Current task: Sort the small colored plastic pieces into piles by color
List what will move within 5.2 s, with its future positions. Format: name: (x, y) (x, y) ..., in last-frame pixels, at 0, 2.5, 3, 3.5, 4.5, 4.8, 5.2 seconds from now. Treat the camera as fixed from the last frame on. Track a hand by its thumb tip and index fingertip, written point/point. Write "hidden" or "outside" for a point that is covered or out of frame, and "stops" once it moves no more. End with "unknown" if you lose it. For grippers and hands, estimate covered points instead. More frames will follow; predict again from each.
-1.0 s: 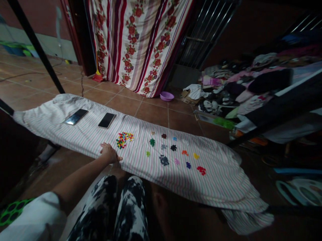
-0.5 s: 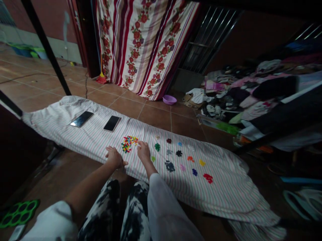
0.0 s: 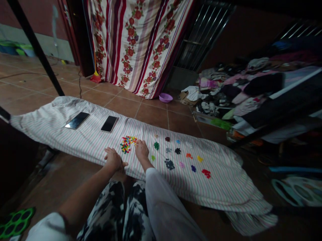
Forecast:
small white plastic piece: (136, 143) hidden (190, 148) hidden hidden hidden hidden

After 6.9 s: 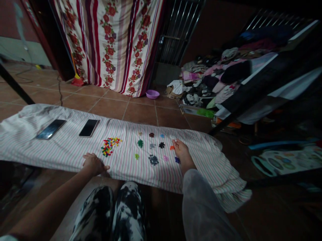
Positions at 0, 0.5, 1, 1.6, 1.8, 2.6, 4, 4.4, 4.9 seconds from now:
small white plastic piece: hidden hidden hidden hidden hidden (116, 143) (130, 139) (151, 137) hidden

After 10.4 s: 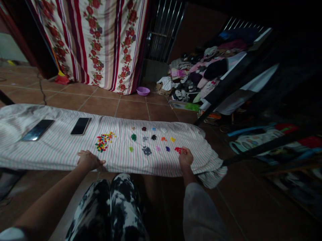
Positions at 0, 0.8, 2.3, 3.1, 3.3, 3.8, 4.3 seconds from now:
left hand: (106, 161)/(92, 156) (103, 161)/(90, 156) (104, 160)/(88, 151) stops
right hand: (182, 150)/(181, 149) (180, 154)/(183, 150) (124, 153)/(122, 148) (109, 142)/(106, 139) (107, 142)/(105, 139) (108, 143)/(104, 140) (109, 140)/(107, 139)

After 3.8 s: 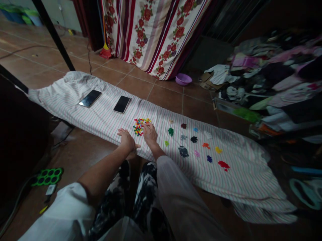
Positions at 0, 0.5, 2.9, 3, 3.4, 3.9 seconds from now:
small red plastic piece: hidden (147, 125) (231, 173) (230, 172) (230, 172) hidden
right hand: (144, 129)/(141, 125) (147, 127)/(144, 125) (230, 174)/(228, 170) (231, 175)/(230, 171) (230, 175)/(229, 171) (190, 157)/(188, 153)

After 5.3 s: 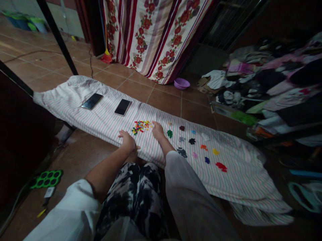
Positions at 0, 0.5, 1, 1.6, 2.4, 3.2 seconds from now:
small colored plastic piece: hidden hidden hidden hidden (147, 132) (187, 145)
right hand: (153, 127)/(150, 121) (147, 127)/(143, 122) (153, 130)/(150, 127) (150, 133)/(147, 130) (148, 134)/(147, 133) (188, 147)/(185, 145)

